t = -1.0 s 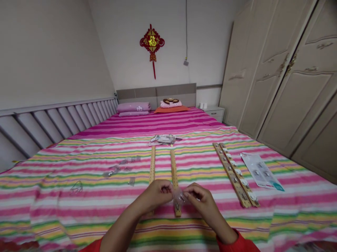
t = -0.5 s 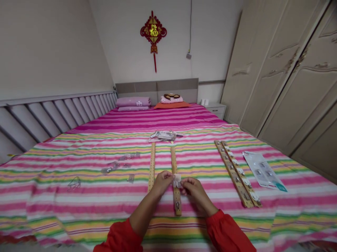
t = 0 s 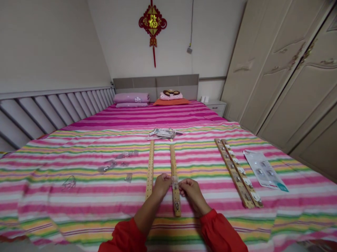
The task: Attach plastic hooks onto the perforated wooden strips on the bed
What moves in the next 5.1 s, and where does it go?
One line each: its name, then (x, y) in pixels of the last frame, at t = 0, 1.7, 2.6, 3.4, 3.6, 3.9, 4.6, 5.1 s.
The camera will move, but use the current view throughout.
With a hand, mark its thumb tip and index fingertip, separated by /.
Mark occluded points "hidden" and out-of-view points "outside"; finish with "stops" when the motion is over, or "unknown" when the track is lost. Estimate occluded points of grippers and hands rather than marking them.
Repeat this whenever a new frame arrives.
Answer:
clear plastic adhesive hook: (128, 177) (128, 177) (127, 177) (167, 185) (172, 182) (174, 182) (174, 185) (173, 180)
left hand: (173, 178)/(171, 180) (166, 176)/(164, 178) (133, 173)/(131, 179) (167, 181)/(168, 186) (171, 182)/(170, 185) (171, 183)/(168, 181) (170, 186)/(175, 185) (172, 178)/(170, 180)
right hand: (179, 183)/(180, 185) (178, 175)/(181, 186) (179, 176)/(182, 185) (172, 184)/(172, 185) (176, 182)/(177, 183) (177, 181)/(179, 184) (180, 186)/(173, 185) (178, 177)/(177, 179)

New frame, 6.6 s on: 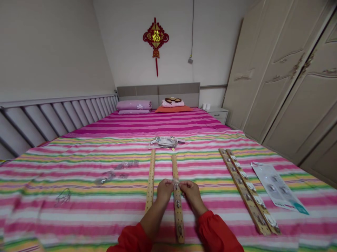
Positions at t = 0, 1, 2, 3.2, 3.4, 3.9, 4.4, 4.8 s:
clear plastic adhesive hook: (123, 176) (123, 176) (122, 174) (169, 216) (171, 223) (176, 226) (179, 227) (176, 196)
left hand: (174, 184)/(173, 185) (174, 185)/(175, 180) (126, 173)/(127, 172) (170, 214)/(172, 210) (174, 217)/(173, 223) (179, 227)/(174, 240) (176, 223)/(176, 225) (176, 193)/(174, 194)
right hand: (179, 183)/(179, 185) (180, 184)/(179, 178) (182, 183)/(182, 186) (173, 222)/(175, 212) (182, 218)/(178, 216) (182, 214)/(184, 221) (181, 214)/(182, 219) (183, 196)/(181, 196)

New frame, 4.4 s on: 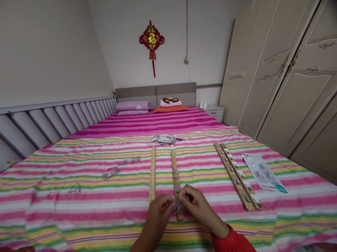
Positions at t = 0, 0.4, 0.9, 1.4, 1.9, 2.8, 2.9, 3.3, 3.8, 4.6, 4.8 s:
clear plastic adhesive hook: (178, 204) (175, 181) (175, 163) stops
clear plastic adhesive hook: (138, 159) (138, 159) (138, 159) (138, 159) (138, 159) (138, 159) (137, 159) (141, 157) (158, 174) (170, 184) (169, 186)
left hand: (176, 203)/(176, 204) (175, 179)/(173, 181) (175, 162)/(173, 164) (173, 164)/(173, 165) (173, 165)/(172, 167) (137, 160)/(136, 161) (138, 161)/(136, 162) (141, 157)/(141, 160) (148, 181)/(153, 175) (167, 191)/(165, 191) (167, 193)/(164, 193)
right hand: (180, 194)/(180, 198) (181, 181)/(179, 182) (177, 162)/(178, 164) (177, 163)/(177, 165) (177, 164)/(177, 165) (178, 162)/(179, 167) (178, 162)/(180, 167) (179, 162)/(180, 168) (180, 163)/(181, 170) (177, 184)/(173, 190) (176, 188)/(175, 187)

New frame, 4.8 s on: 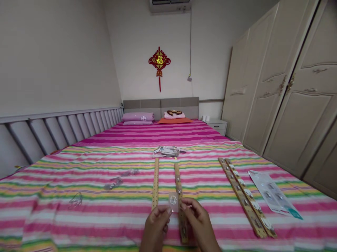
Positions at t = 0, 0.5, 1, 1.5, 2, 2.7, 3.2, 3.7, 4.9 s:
clear plastic adhesive hook: (174, 202) (177, 208) (177, 209) (181, 217) (183, 227) (184, 216) (182, 200) (179, 184) (177, 170)
left hand: (172, 209)/(169, 210) (171, 220)/(176, 220) (174, 215)/(171, 218) (178, 221)/(173, 225) (179, 223)/(181, 224) (182, 208)/(182, 205) (180, 198)/(178, 198) (179, 181)/(174, 182) unknown
right hand: (182, 204)/(180, 203) (179, 213)/(180, 217) (186, 206)/(180, 199) (192, 204)/(184, 200) (188, 217)/(188, 224) (186, 214)/(186, 219) (187, 204)/(185, 211) (183, 186)/(184, 191) (180, 170)/(182, 174)

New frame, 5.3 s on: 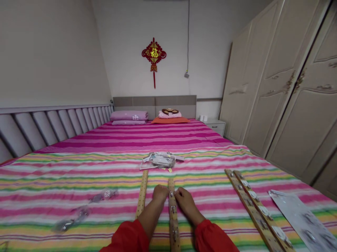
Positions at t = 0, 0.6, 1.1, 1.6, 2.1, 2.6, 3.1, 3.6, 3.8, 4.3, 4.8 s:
clear plastic adhesive hook: (107, 194) (107, 194) (107, 194) (109, 198) (111, 202) (109, 201) (116, 212) (154, 245) outside outside outside
right hand: (175, 191)/(178, 197) (176, 192)/(180, 202) (180, 203)/(180, 209) (180, 204)/(180, 208) (180, 205)/(180, 208) (179, 205)/(180, 208) (173, 210)/(175, 211) outside outside outside outside

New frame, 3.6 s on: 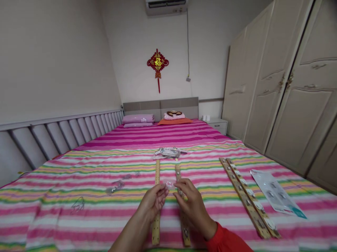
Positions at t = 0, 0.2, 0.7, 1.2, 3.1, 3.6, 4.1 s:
clear plastic adhesive hook: (170, 185) (175, 191) (183, 193) (184, 191) (177, 164) stops
left hand: (164, 185)/(164, 185) (169, 190)/(169, 190) (174, 189)/(173, 191) (180, 193)/(179, 195) unknown
right hand: (177, 192)/(173, 186) (182, 195)/(177, 193) (189, 188)/(190, 193) (190, 189)/(189, 190) (180, 166)/(182, 168) (180, 167)/(181, 169) (183, 164)/(185, 169)

